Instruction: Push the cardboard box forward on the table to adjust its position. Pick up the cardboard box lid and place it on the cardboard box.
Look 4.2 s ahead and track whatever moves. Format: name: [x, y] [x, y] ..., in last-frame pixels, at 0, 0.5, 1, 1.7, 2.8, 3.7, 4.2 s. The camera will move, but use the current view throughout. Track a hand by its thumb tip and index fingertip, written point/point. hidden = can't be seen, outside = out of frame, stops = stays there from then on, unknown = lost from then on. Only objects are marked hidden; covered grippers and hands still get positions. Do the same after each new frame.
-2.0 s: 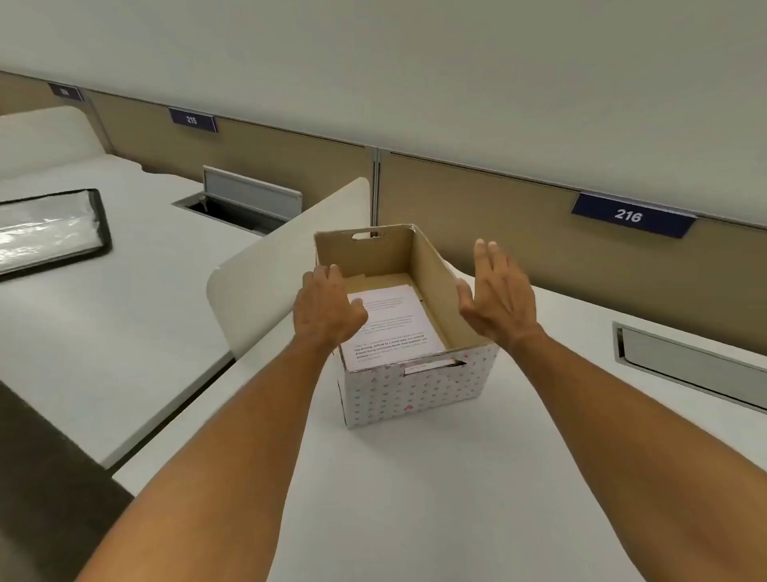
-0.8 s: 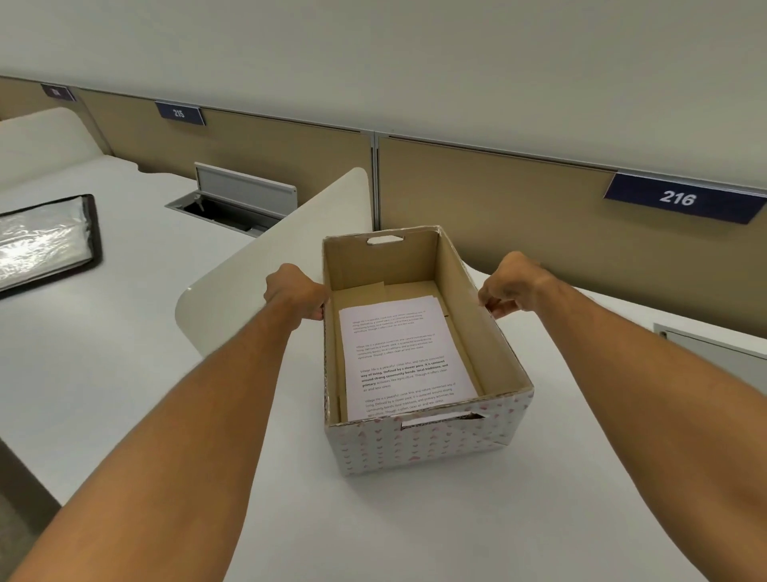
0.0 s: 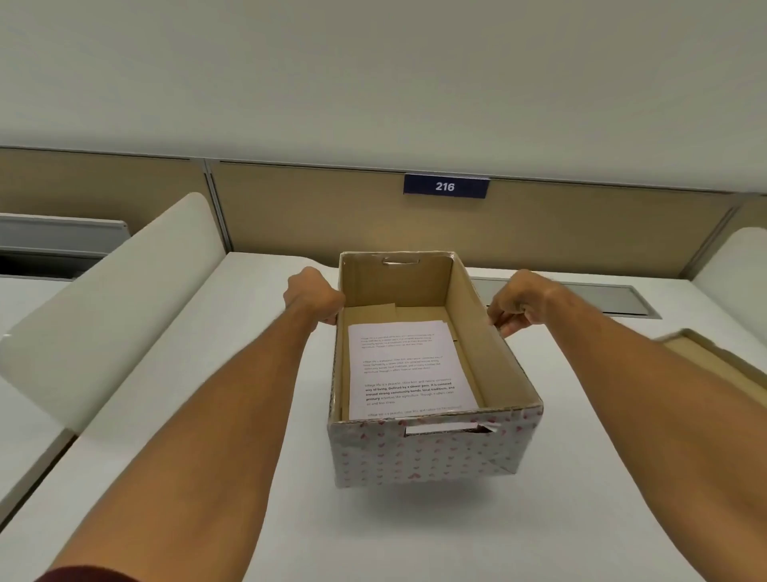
heart-patterned cardboard box: [422, 372] [489, 391] [491, 390] [496, 393] stops
heart-patterned box lid: [725, 366] [725, 366] [725, 366] [725, 366] outside outside outside
left hand: [338, 300]/[330, 301] [409, 310]/[398, 316] [408, 318]/[396, 321] [507, 323]/[476, 286] [678, 421]/[620, 370] [687, 379]/[658, 367] [674, 355]/[684, 360]
right hand: [498, 322]/[496, 325] [567, 349]/[570, 352] [562, 349]/[567, 351] [573, 343]/[605, 311] [716, 435]/[734, 442] outside outside

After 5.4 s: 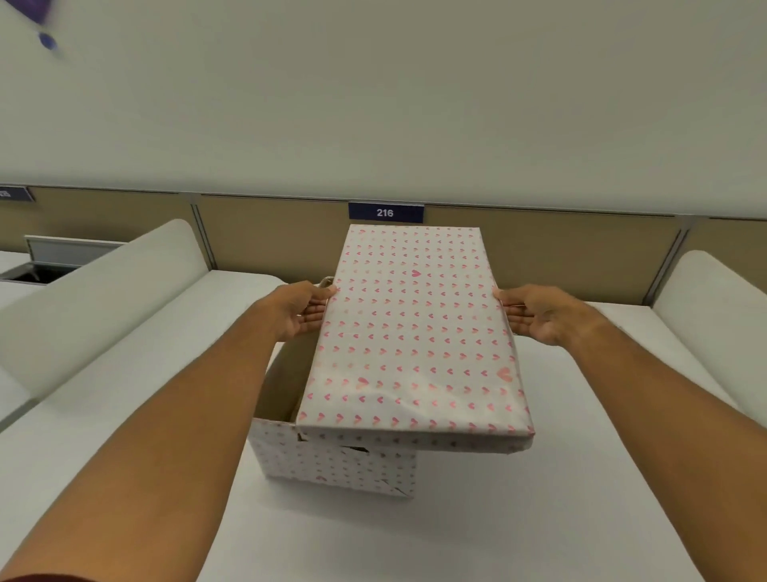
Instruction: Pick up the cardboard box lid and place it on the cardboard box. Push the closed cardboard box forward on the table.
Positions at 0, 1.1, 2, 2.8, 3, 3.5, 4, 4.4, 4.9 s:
heart-patterned cardboard box: [324, 450] [324, 450] [324, 450] [324, 450] [324, 450] [326, 454] [331, 452] [294, 432] [195, 386]
heart-patterned box lid: [415, 334] [331, 342] [337, 343] [331, 344] [332, 345] [335, 345] [339, 342] [300, 325] [200, 294]
left hand: [338, 293]/[333, 300] [298, 317]/[291, 325] [301, 323]/[293, 328] [284, 345]/[280, 345] [285, 348]/[281, 347] [293, 335]/[286, 338] [286, 332]/[282, 335] [247, 321]/[243, 326] [172, 296]/[168, 299]
right hand: [490, 296]/[492, 302] [419, 328]/[429, 333] [417, 334]/[427, 338] [416, 353]/[428, 358] [417, 356]/[426, 360] [409, 342]/[419, 345] [410, 334]/[417, 338] [372, 316]/[378, 320] [281, 292]/[289, 295]

